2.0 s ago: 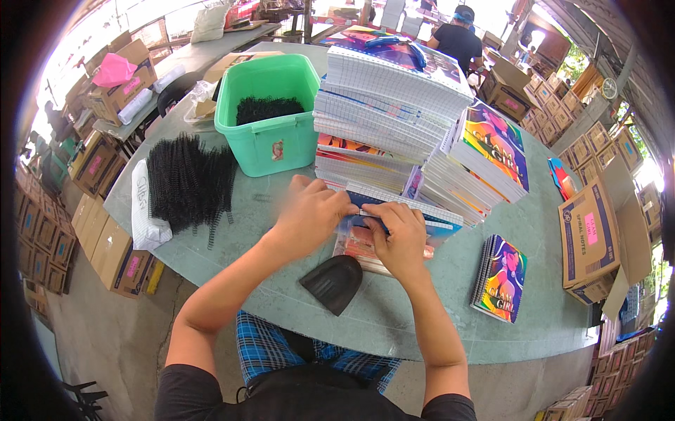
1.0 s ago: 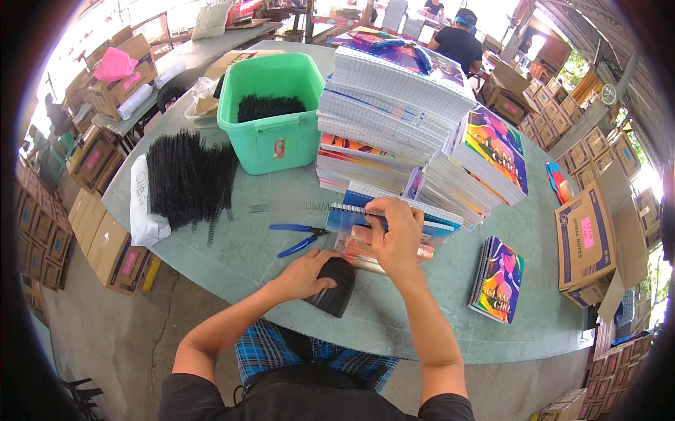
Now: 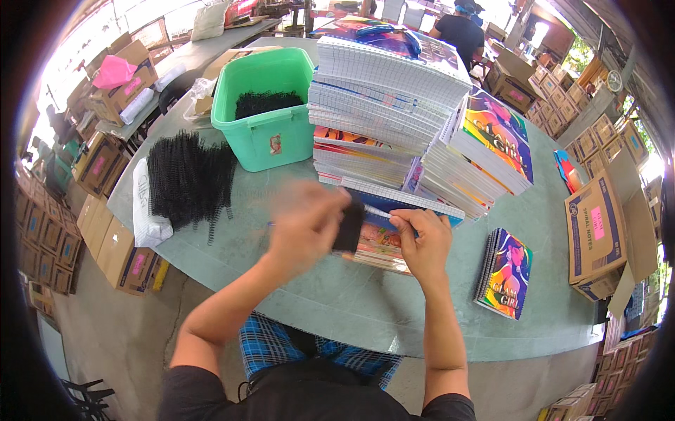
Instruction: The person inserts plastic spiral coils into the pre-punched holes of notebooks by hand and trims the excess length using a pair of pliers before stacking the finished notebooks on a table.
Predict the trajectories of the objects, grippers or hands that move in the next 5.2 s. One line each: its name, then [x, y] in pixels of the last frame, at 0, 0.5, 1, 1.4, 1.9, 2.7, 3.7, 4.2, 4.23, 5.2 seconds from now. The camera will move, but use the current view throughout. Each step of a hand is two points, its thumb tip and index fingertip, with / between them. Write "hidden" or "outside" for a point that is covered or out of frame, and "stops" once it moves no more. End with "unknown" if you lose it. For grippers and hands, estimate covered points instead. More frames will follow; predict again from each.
black rubber pad: [347, 226] [357, 202] [379, 193] [386, 266] [404, 234] [404, 285] [380, 281] stops
blue-handled pliers: [298, 230] [298, 230] [298, 230] [298, 230] [298, 230] [298, 230] [295, 238] [300, 213] [299, 214] [294, 220]
colorful notebook with blue back: [378, 226] [383, 222] [398, 219] [389, 218] [394, 218] [391, 220] [375, 222] [372, 220] [372, 221] [388, 218]
black spiral coil: [369, 209] [260, 195] [277, 176] [354, 199] [325, 184] [373, 206] [378, 213] [377, 204] [377, 204] hidden
left hand: [334, 216]/[344, 199] [355, 221]/[369, 205] [368, 197]/[381, 176] [383, 235]/[400, 222] [388, 227]/[400, 212] [405, 265]/[415, 250] [289, 250]/[292, 228] [308, 223]/[314, 219] [308, 223]/[313, 221] [307, 225]/[302, 222]
right hand: [395, 219]/[397, 218] [398, 221]/[400, 216] [425, 215]/[424, 212] [423, 220]/[421, 216] [425, 223]/[419, 218] [424, 229]/[420, 217] [346, 220]/[347, 197] [335, 201]/[317, 185] [335, 201]/[317, 186] [330, 200]/[333, 192]

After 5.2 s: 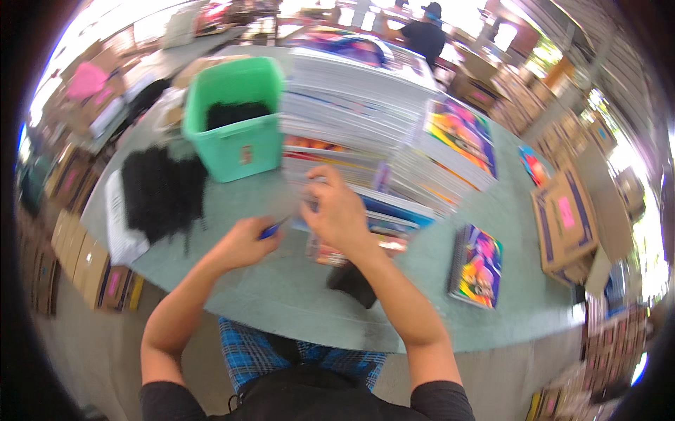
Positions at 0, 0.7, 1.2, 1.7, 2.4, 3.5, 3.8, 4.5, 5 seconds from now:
blue-handled pliers: [271, 228] [245, 152] [278, 242] [252, 247] stops
colorful notebook with blue back: [361, 221] [358, 234] [478, 272] [474, 265] [480, 267] stops
colorful notebook with blue back: [388, 210] [388, 210] [388, 210] [388, 210] [388, 210] [368, 221] [364, 218] [367, 220] [371, 220]
black spiral coil: hidden [336, 242] [453, 260] [452, 258] [462, 261] stops
black spiral coil: hidden hidden hidden hidden hidden [222, 221] [236, 221] [274, 223] [286, 217]
left hand: [282, 233]/[277, 230] [251, 158]/[241, 138] [265, 245]/[259, 230] [241, 223]/[228, 210] [211, 196]/[199, 198] [223, 167]/[219, 157] [279, 175]/[280, 164] [279, 142]/[276, 131] [304, 191]/[307, 181]
right hand: [304, 207]/[306, 199] [365, 246]/[355, 233] [503, 285]/[506, 277] [499, 273]/[503, 268] [364, 235]/[355, 225] [321, 218]/[319, 201] [319, 215]/[327, 194] [328, 207]/[326, 191] [320, 216]/[319, 193]

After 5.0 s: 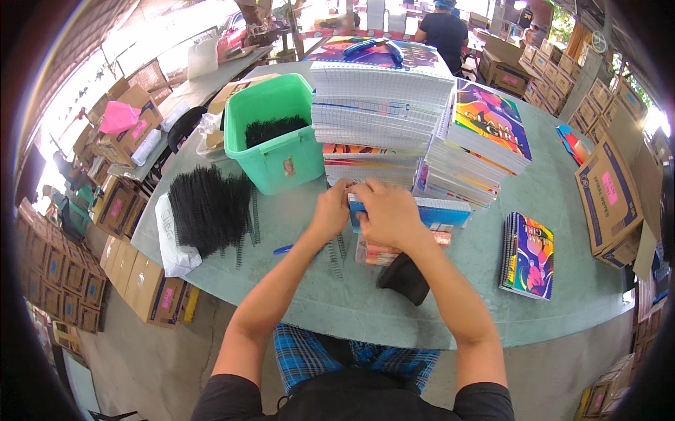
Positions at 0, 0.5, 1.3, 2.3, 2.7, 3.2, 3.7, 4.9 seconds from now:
black rubber pad: [403, 279] [403, 279] [403, 279] [356, 229] [362, 237] [372, 221] [378, 225] [405, 210]
colorful notebook with blue back: [411, 216] [410, 224] [409, 220] [399, 219] [387, 222] [394, 215] [394, 219] [412, 221]
black spiral coil: [329, 221] [340, 215] [335, 217] [317, 208] [330, 214] hidden hidden [420, 210]
left hand: [347, 195]/[348, 186] [332, 214]/[328, 209] [331, 216]/[329, 206] [352, 251]/[346, 215] [341, 243]/[346, 214] [350, 215]/[347, 190] [357, 222]/[361, 206] [377, 194]/[379, 176]
right hand: [363, 218]/[359, 195] [368, 226]/[362, 213] [359, 219]/[356, 205] [395, 212]/[396, 207] [386, 217]/[388, 214] [397, 211]/[400, 210] [398, 222]/[399, 214] [434, 211]/[434, 209]

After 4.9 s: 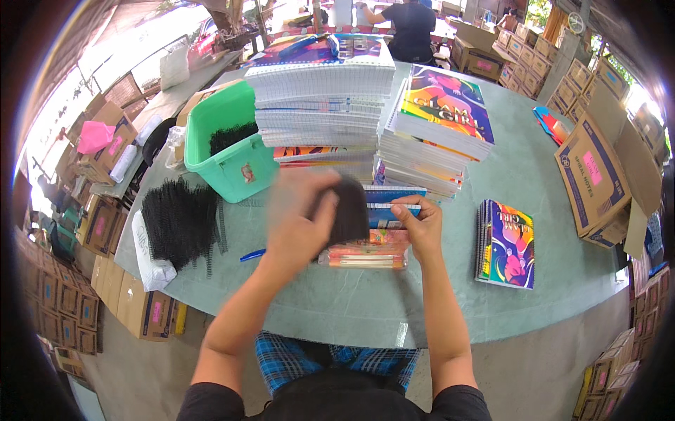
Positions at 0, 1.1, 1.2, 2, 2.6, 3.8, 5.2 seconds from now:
black rubber pad: [346, 210] [383, 292] [383, 296] [370, 294] stops
blue-handled pliers: [253, 256] [253, 256] [253, 256] [253, 256] [263, 266] [256, 232] [246, 241]
colorful notebook with blue back: [376, 217] [351, 221] [351, 222] [345, 220] [325, 230] [324, 224] [429, 196]
black spiral coil: [376, 206] [344, 209] [342, 211] [340, 210] [314, 220] [332, 206] hidden
left hand: [320, 195]/[319, 177] [383, 273]/[391, 259] [378, 276]/[388, 262] [391, 258]/[400, 242] [273, 269]/[272, 252] [287, 237]/[281, 221] [254, 245]/[243, 231]
right hand: [390, 206]/[392, 203] [405, 209]/[386, 210] [404, 210]/[387, 209] [410, 227]/[405, 213] [315, 224]/[313, 207] [302, 210]/[291, 200] [474, 223]/[478, 211]

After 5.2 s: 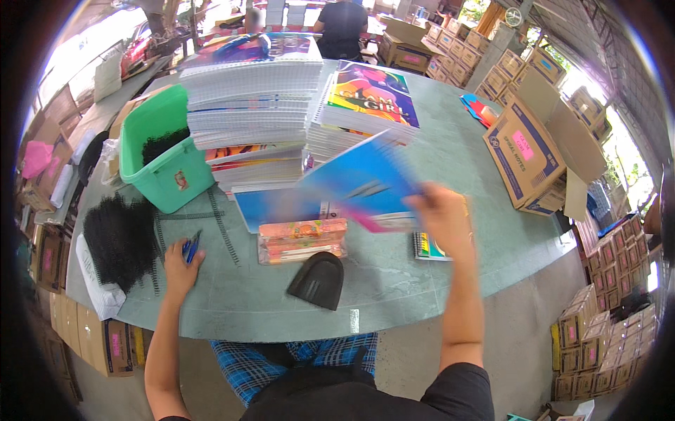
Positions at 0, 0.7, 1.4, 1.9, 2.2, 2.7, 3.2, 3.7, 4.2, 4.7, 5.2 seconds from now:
black rubber pad: [317, 280] [317, 280] [317, 280] [317, 280] [317, 280] [317, 280] [317, 280] [317, 280] [317, 280] [287, 254] [232, 249]
blue-handled pliers: [191, 248] [191, 264] stops
colorful notebook with blue back: [364, 184] [445, 223] stops
colorful notebook with blue back: [280, 207] [280, 207] [270, 216] [277, 212] [267, 216] [265, 218] [266, 216] [264, 220] [264, 216] [274, 211] [269, 218]
black spiral coil: [223, 226] [225, 225] [173, 222] [205, 207] [212, 219] [205, 217] [200, 227] [206, 226] [198, 219] [208, 212] [213, 214]
left hand: [198, 252]/[186, 239] [243, 248]/[229, 250] [143, 193]/[156, 186] [220, 205]/[221, 202] [233, 220]/[229, 220] [228, 211]/[219, 209] [233, 223]/[227, 213] [230, 225]/[223, 212] [229, 218]/[225, 212] [287, 261]/[283, 232] [214, 227]/[211, 207]
right hand: [410, 206]/[413, 195] [420, 222]/[427, 214] [258, 207]/[257, 198] [241, 218]/[255, 206] [242, 211]/[242, 202] [244, 220]/[236, 208] [245, 211]/[241, 200] [247, 220]/[239, 207] [248, 209]/[248, 197] [271, 198]/[270, 187] [275, 210]/[271, 206]

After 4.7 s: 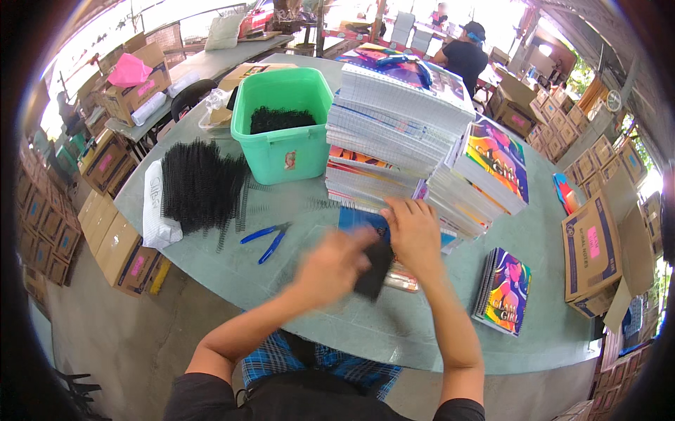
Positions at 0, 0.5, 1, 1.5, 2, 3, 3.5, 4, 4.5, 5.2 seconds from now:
black rubber pad: [372, 268] [336, 247] [346, 272] [364, 256] [370, 213] [411, 218] [376, 309] [370, 308] stops
blue-handled pliers: [267, 239] [267, 239] [267, 239] [267, 239] [267, 239] [267, 239] [267, 239] [267, 239] [267, 239] [314, 219]
colorful notebook with blue back: [392, 229] [386, 235] [382, 233] [387, 234] [392, 235] [417, 241] [373, 224] [365, 223] [373, 217] [386, 221]
black spiral coil: [325, 204] [331, 209] [339, 210] [346, 203] hidden hidden [381, 210] [374, 207] [371, 201] [380, 205]
left hand: [366, 274]/[374, 247] [320, 219]/[329, 201] [349, 244]/[361, 229] [357, 233]/[366, 216] [368, 223]/[373, 204] [403, 220]/[414, 201] [376, 294]/[386, 279] [430, 239]/[432, 229] [438, 242]/[438, 232] [316, 238]/[317, 225]
right hand: [379, 212]/[382, 202] [379, 225]/[376, 220] [395, 235]/[394, 226] [410, 239]/[411, 234] [418, 235]/[414, 232] [445, 227]/[417, 216] [420, 235]/[424, 210] [413, 236]/[411, 239] [422, 239]/[419, 235] [341, 198]/[330, 182]

